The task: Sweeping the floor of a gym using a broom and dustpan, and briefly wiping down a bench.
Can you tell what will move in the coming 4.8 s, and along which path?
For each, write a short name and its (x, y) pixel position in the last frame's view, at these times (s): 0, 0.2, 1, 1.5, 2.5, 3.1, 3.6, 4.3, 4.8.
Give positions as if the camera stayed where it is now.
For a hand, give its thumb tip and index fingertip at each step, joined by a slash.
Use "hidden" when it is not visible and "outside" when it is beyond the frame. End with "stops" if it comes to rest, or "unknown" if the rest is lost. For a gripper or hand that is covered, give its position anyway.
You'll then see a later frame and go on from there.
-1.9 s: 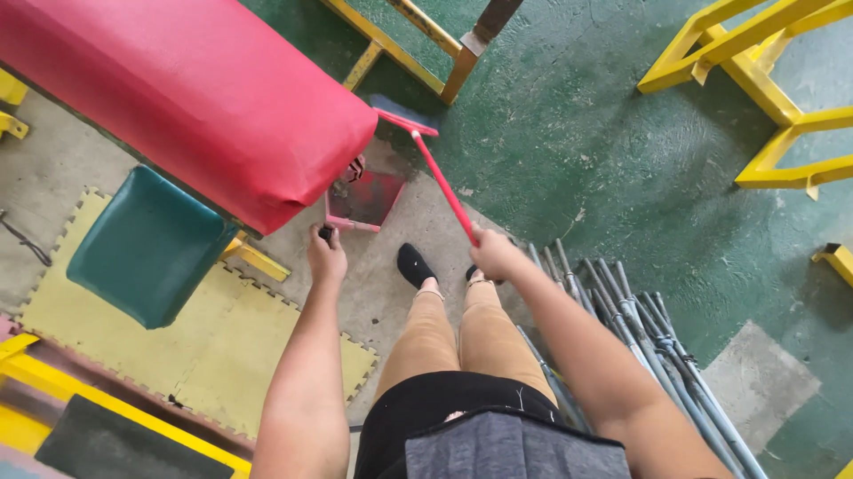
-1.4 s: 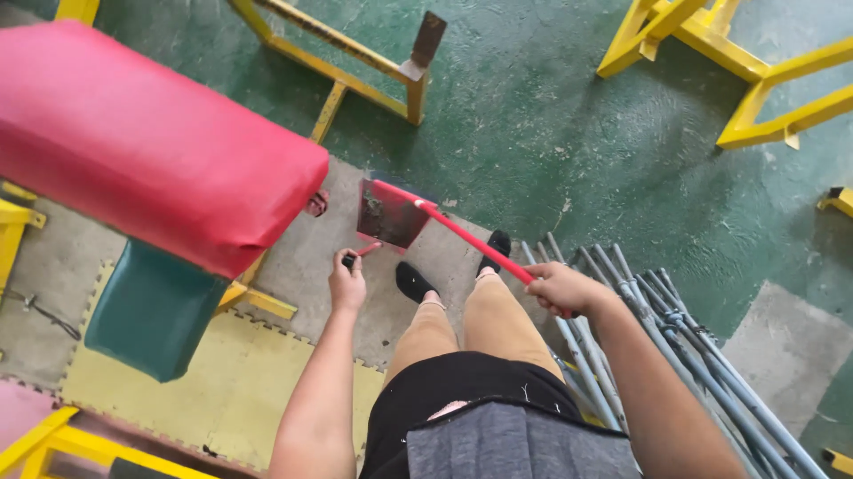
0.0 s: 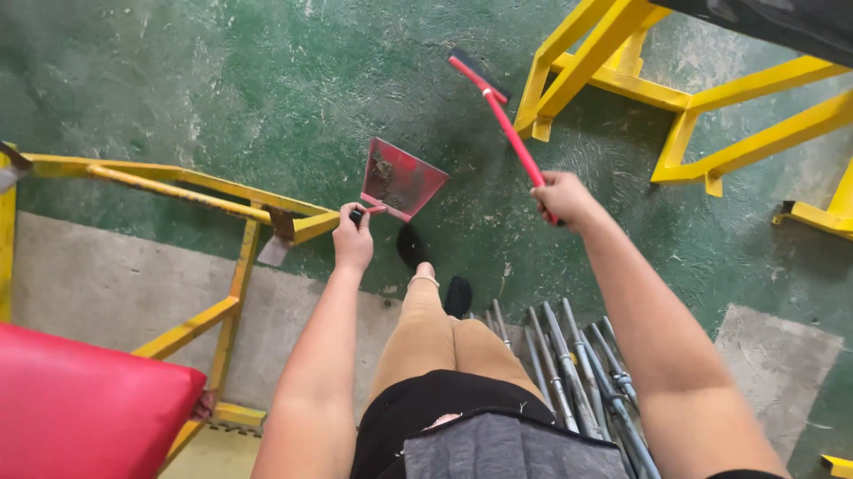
red broom: (508, 129) (513, 91) (463, 76) outside outside (299, 6) outside outside outside
red long-handled dustpan: (400, 180) (393, 159) (371, 116) (360, 49) (305, 54) (247, 72) (199, 69) (165, 45) outside
left hand: (365, 212)/(359, 209) (365, 187)/(360, 183) (337, 154)/(331, 150) (341, 92)/(335, 89) (290, 102)/(282, 101) (232, 116)/(227, 115) (198, 108)/(190, 104) (163, 99)/(156, 100) (137, 31)/(126, 30)
right hand: (532, 191)/(529, 187) (525, 155)/(524, 156) (529, 161)/(521, 146) (502, 28)/(501, 32) outside (403, 20)/(397, 23) (321, 30)/(323, 31) outside outside

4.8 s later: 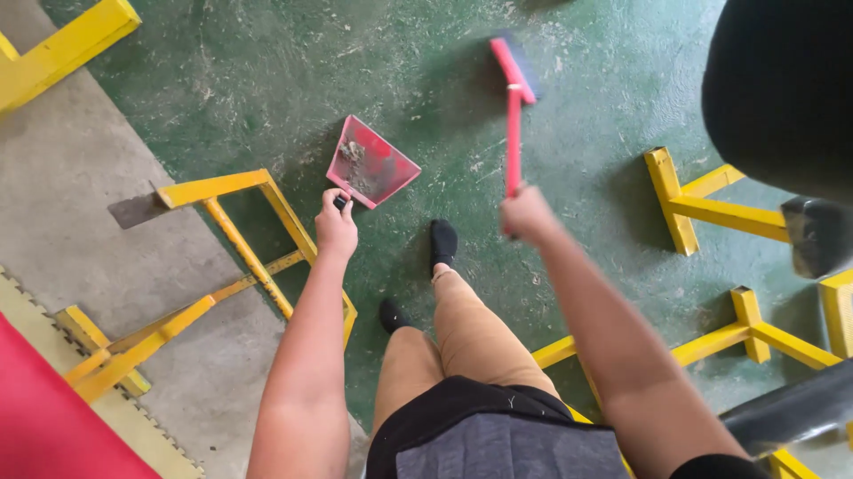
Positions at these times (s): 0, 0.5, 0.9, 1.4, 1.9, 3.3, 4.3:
red broom: (514, 122) (415, 149) (530, 20) (326, 46) outside outside outside
red long-handled dustpan: (371, 162) (356, 134) (319, 52) (289, 8) outside outside outside
left hand: (349, 202)/(342, 194) (320, 165)/(313, 160) (277, 91)/(269, 82) (276, 41)/(266, 31) outside outside outside
right hand: (507, 207)/(506, 205) (502, 244)/(493, 218) (528, 112)/(527, 104) (334, 153)/(356, 132) (399, 36)/(389, 31) outside outside

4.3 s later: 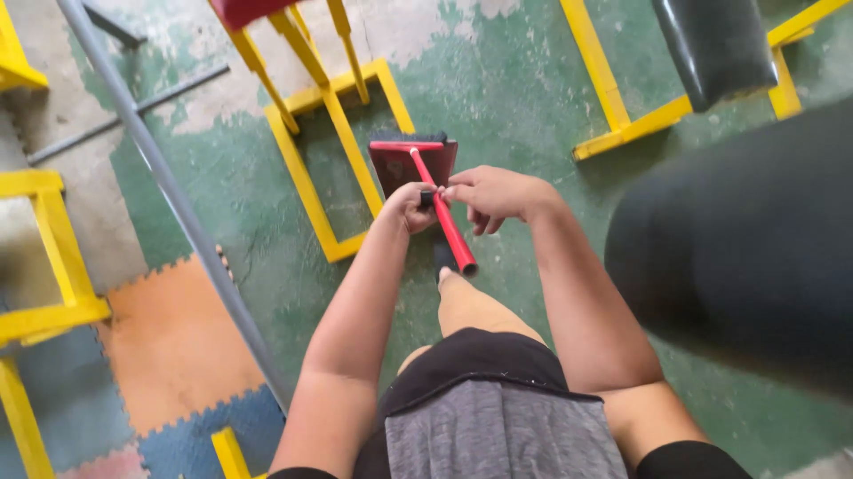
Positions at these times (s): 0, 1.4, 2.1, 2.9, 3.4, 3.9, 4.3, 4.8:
red broom: (431, 186) outside outside outside outside outside outside (471, 89)
red long-handled dustpan: (408, 165) outside outside outside outside outside (435, 2) (433, 111)
light grey cloth: hidden outside outside outside outside outside outside (419, 97)
spray bottle with blue and pink nozzle: hidden outside outside outside outside outside outside (397, 95)
left hand: (434, 186)/(441, 188) outside outside outside outside outside outside (472, 90)/(465, 87)
right hand: (450, 195)/(446, 207) outside outside outside outside outside outside (413, 77)/(406, 80)

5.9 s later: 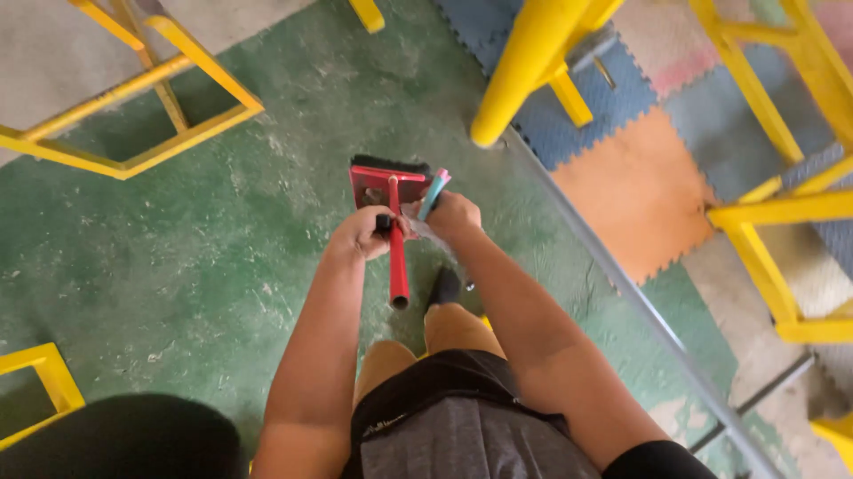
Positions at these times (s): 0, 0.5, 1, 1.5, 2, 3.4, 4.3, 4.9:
red broom: (396, 220) (410, 80) outside outside outside outside outside outside
red long-handled dustpan: (384, 190) (394, 41) outside outside outside outside outside outside
light grey cloth: (429, 233) (444, 62) outside outside outside outside outside outside
spray bottle with blue and pink nozzle: (432, 198) (450, 29) outside outside outside outside outside outside
left hand: (394, 216)/(400, 215) (413, 66)/(415, 68) outside outside outside outside outside outside
right hand: (413, 206)/(426, 195) (431, 35)/(444, 36) outside outside outside outside outside outside

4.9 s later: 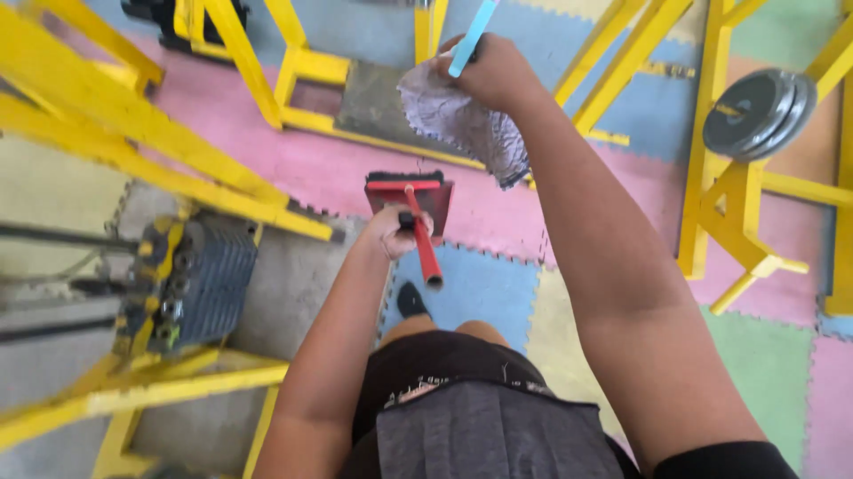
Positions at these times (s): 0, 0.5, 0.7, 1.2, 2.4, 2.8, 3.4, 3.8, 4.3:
red broom: (417, 222) (411, 163) (416, 152) (456, 118) outside outside outside outside outside
red long-handled dustpan: (408, 204) (394, 145) (397, 136) (431, 105) outside outside outside outside outside
light grey cloth: (462, 120) outside outside outside outside outside outside outside outside
spray bottle with blue and pink nozzle: (471, 43) outside outside outside outside outside outside outside outside
left hand: (415, 214)/(419, 214) (409, 153)/(413, 155) (411, 143)/(418, 148) (454, 110)/(457, 114) outside outside outside outside outside

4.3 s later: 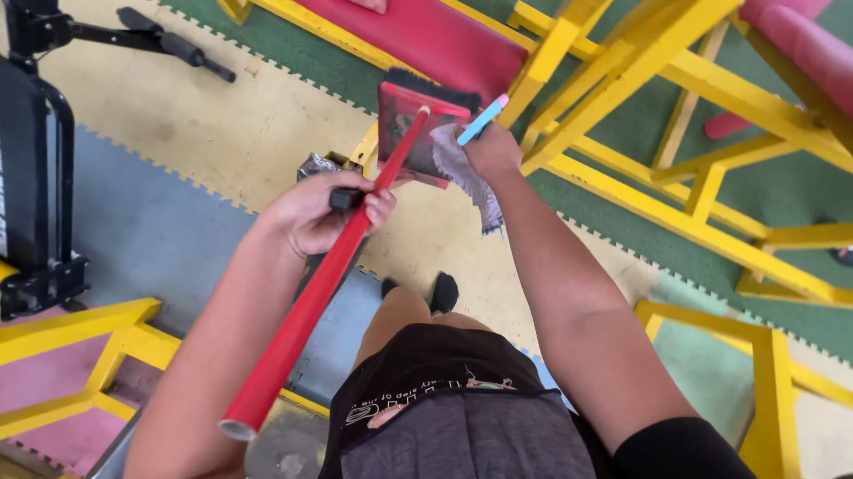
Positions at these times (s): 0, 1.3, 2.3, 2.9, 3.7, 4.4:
red broom: (373, 200) outside outside outside outside outside
red long-handled dustpan: (418, 136) outside outside outside outside outside
light grey cloth: (467, 173) outside outside outside outside outside
spray bottle with blue and pink nozzle: (480, 125) outside outside outside outside outside
left hand: (368, 184)/(388, 189) outside outside outside outside outside
right hand: (455, 131)/(473, 131) outside outside outside outside outside

